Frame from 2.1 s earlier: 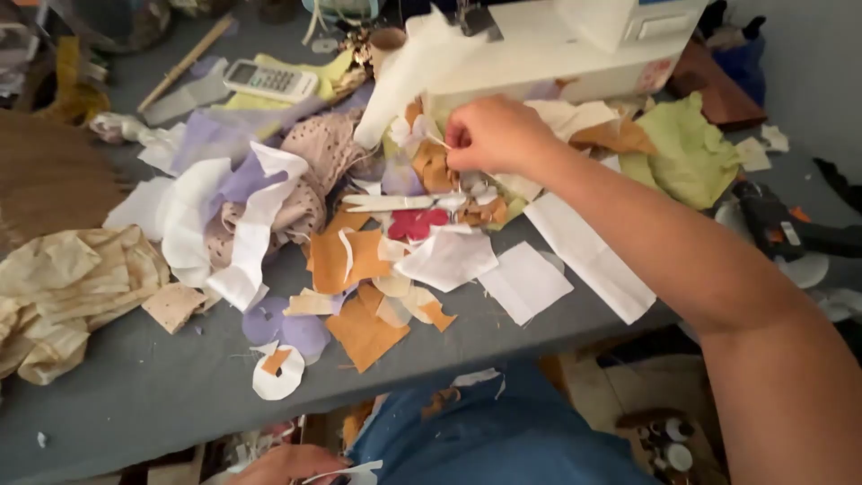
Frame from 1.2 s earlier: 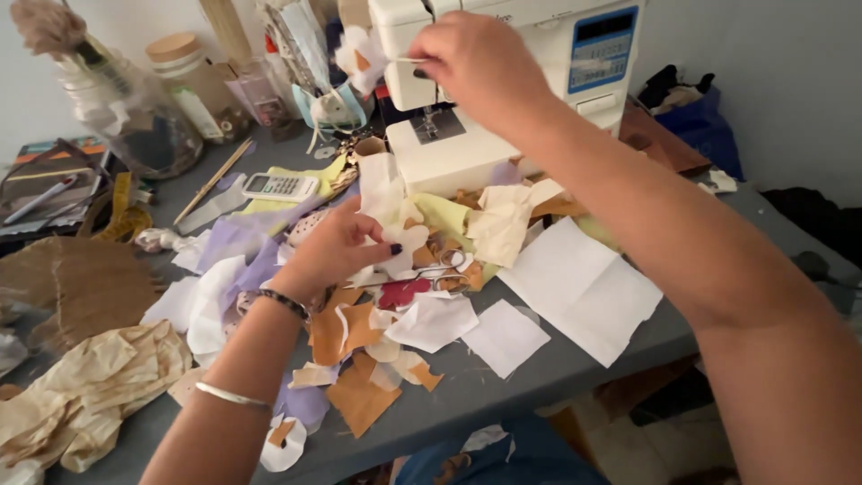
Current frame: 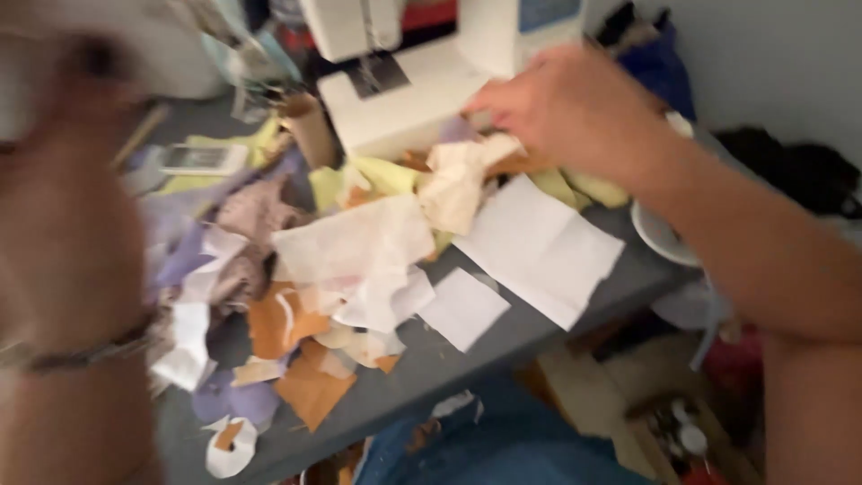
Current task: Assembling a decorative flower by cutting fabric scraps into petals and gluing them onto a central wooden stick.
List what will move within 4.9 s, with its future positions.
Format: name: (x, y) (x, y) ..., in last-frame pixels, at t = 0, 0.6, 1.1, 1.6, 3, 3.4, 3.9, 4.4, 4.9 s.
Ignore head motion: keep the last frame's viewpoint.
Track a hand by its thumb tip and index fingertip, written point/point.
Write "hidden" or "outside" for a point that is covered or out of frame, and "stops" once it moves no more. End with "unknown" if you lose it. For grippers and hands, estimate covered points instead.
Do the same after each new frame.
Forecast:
white and orange fabric flower on a wooden stick: (463, 94) (641, 133) (632, 271) (604, 302) (505, 202) stops
sheer white petal cutout: (141, 47) (622, 275) (606, 319) (582, 328) (477, 409) (439, 430) (384, 266) (387, 294) (333, 240)
metal scissors: hidden hidden hidden hidden hidden hidden hidden (446, 159) (518, 101)
sheer white rectangular fabric scrap: (353, 249) (353, 249) (353, 249) (353, 249) (353, 249) (353, 249) (329, 231) (249, 264) (249, 264)
left hand: (125, 89)/(98, 52) (614, 285)/(635, 254) (599, 295)/(608, 287) (587, 290)/(608, 304) (466, 398)/(466, 388) (409, 467)/(422, 484) (373, 294)/(373, 249) (378, 295)/(387, 275) (314, 263)/(310, 225)
right hand: (494, 124)/(473, 113) (672, 284)/(650, 271) (668, 342)/(648, 327) (614, 349)/(602, 344) (536, 415)/(522, 339) (460, 398)/(444, 387) (402, 218)/(397, 223) (454, 157)/(454, 168) (510, 195)/(499, 209)

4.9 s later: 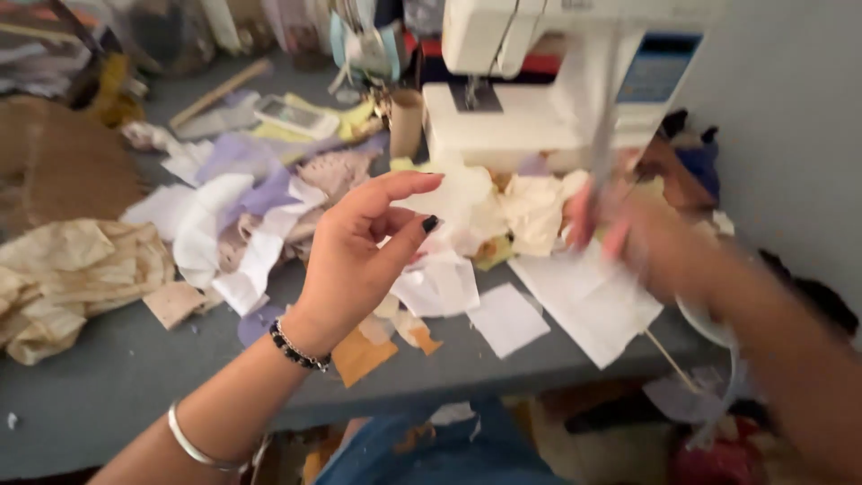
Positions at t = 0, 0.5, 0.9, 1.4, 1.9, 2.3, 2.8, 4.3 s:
sheer white petal cutout: (447, 209) (478, 199) (481, 201) (473, 203) (473, 206) (454, 215) (468, 221) (470, 269)
metal scissors: (603, 155) (504, 261) (503, 262) (499, 258) (499, 267) (512, 259) (528, 302) (504, 306)
left hand: (421, 224)/(435, 189) (457, 231)/(472, 192) (466, 233)/(478, 198) (457, 229)/(472, 195) (443, 235)/(464, 199) (429, 236)/(437, 211) (429, 226)/(463, 202) (454, 274)/(500, 246)
right hand: (589, 226)/(573, 237) (514, 314)/(489, 314) (514, 314)/(489, 314) (505, 309)/(497, 317) (511, 325)/(496, 321) (524, 304)/(555, 293) (553, 372)/(538, 358) (527, 378)/(529, 363)

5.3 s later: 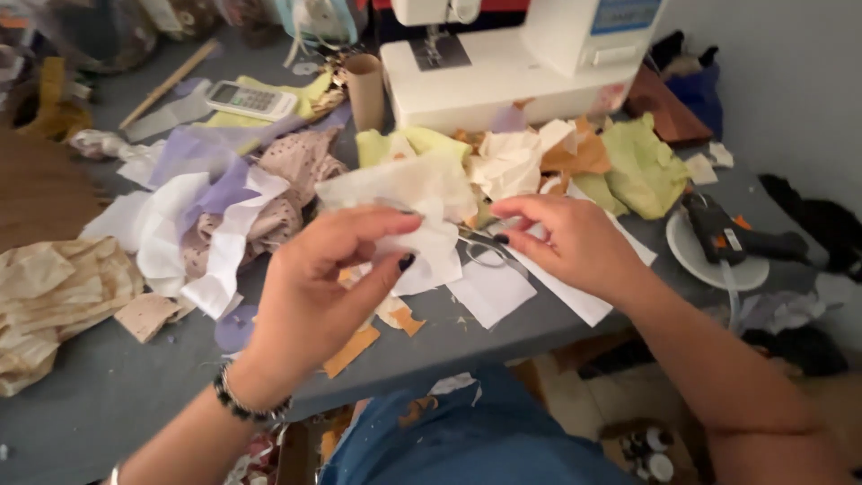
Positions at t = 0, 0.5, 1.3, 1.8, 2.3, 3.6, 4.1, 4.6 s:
white and orange fabric flower on a wooden stick: (552, 186) (552, 186) (557, 195) (640, 199) (666, 189) (672, 208) (677, 226) (677, 227)
sheer white petal cutout: (424, 242) (515, 329) (573, 323) hidden hidden hidden hidden hidden
black hot glue gun: (727, 234) (727, 234) (727, 234) (727, 234) (727, 234) (844, 236) (789, 249) (788, 254)
left hand: (398, 261)/(413, 223) (485, 348)/(503, 320) (552, 321)/(577, 305) (674, 231)/(705, 213) (753, 146)/(763, 148) (703, 150)/(712, 155) (719, 169)/(722, 177) (741, 172)/(721, 182)
right hand: (507, 236)/(492, 213) (618, 292)/(617, 279) (655, 281)/(649, 276) (848, 194)/(832, 225) (845, 192)/outside (796, 251)/(802, 222) (770, 280)/(773, 236) (769, 286)/(768, 247)

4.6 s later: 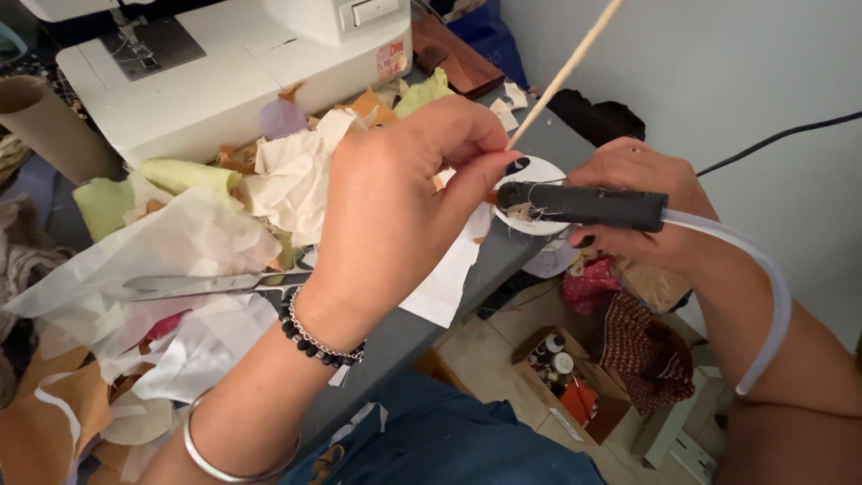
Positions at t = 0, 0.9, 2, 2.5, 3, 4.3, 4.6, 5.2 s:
white and orange fabric flower on a wooden stick: (474, 218) (467, 224) (475, 222) (480, 222) (479, 221) (352, 177) (373, 188) (499, 137)
black hot glue gun: (583, 205) (579, 214) (587, 205) (583, 200) (582, 201) (537, 163) (545, 178) (545, 178)
left hand: (508, 147)/(492, 164) (516, 152)/(485, 170) (493, 147)/(496, 164) (484, 143)/(501, 161) (477, 145)/(504, 158) (425, 257)/(442, 259) (439, 284)/(452, 277) (395, 286)/(367, 275)
right hand: (578, 238)/(568, 195) (563, 251)/(563, 202) (573, 244)/(571, 193) (572, 238)/(572, 193) (569, 241)/(571, 192) (591, 179)/(542, 141) (553, 238)/(504, 216) (610, 218)/(588, 202)

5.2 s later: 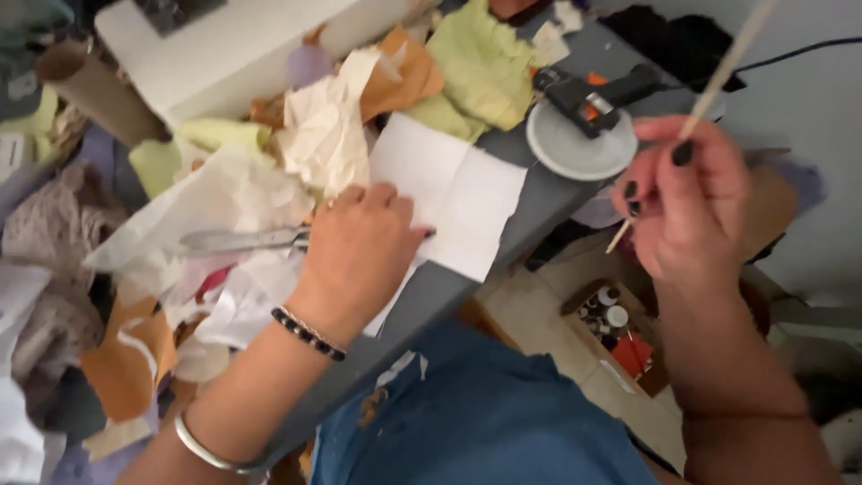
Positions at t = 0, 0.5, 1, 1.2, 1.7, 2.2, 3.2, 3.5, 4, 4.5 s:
white and orange fabric flower on a wooden stick: (530, 60) outside (489, 156) (473, 155) (458, 162) (448, 165) (430, 96) (389, 138) (345, 154) (293, 186)
sheer white petal cutout: hidden (432, 203) (381, 206) (395, 238) (393, 261) (391, 273) (395, 186) hidden hidden hidden
left hand: (426, 237)/(397, 227) (408, 204)/(409, 205) (379, 199)/(398, 171) (378, 213)/(405, 199) (359, 208)/(403, 207) (358, 224)/(404, 204) (396, 226)/(378, 167) (400, 226)/(376, 199) (388, 231)/(368, 170) (290, 304)/(340, 198)
right hand: (669, 152)/(642, 134) (628, 190)/(599, 158) (496, 222)/(485, 193) (482, 225)/(470, 192) (477, 238)/(461, 216) (467, 239)/(451, 233) (460, 235)/(439, 235) (441, 249)/(421, 246) (424, 263)/(404, 263) (423, 269)/(397, 269)

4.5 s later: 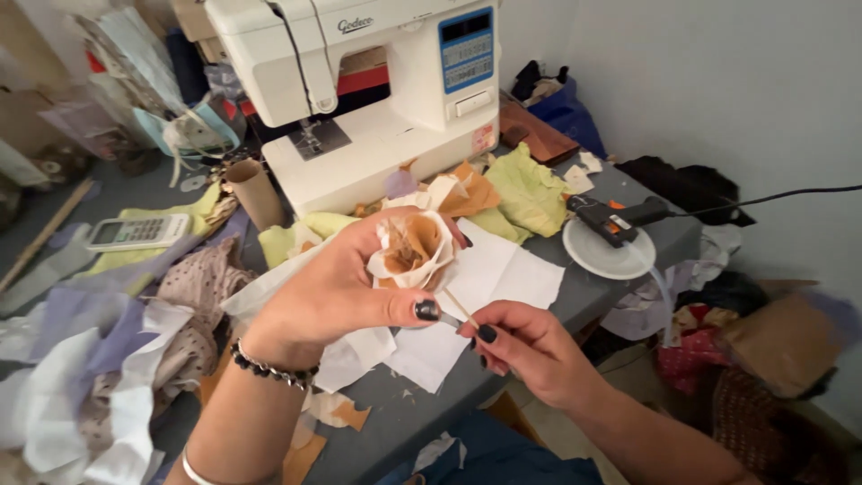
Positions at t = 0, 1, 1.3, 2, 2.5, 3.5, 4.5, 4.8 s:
white and orange fabric flower on a wooden stick: (412, 252) (353, 407) (361, 411) (357, 407) (391, 360) (418, 291) (362, 355) (382, 360)
left hand: (435, 303)/(457, 254) (357, 417)/(361, 402) (365, 418)/(369, 413) (369, 406)/(375, 412) (401, 435)/(359, 416) (422, 331)/(432, 328) (376, 375)/(374, 360) (398, 390)/(391, 358)
right hand: (486, 331)/(462, 332) (457, 380)/(438, 369) (387, 401)/(388, 390) (404, 401)/(393, 392) (432, 368)/(423, 352) (436, 319)/(430, 307) (444, 337)/(458, 327) (448, 370)/(452, 346)

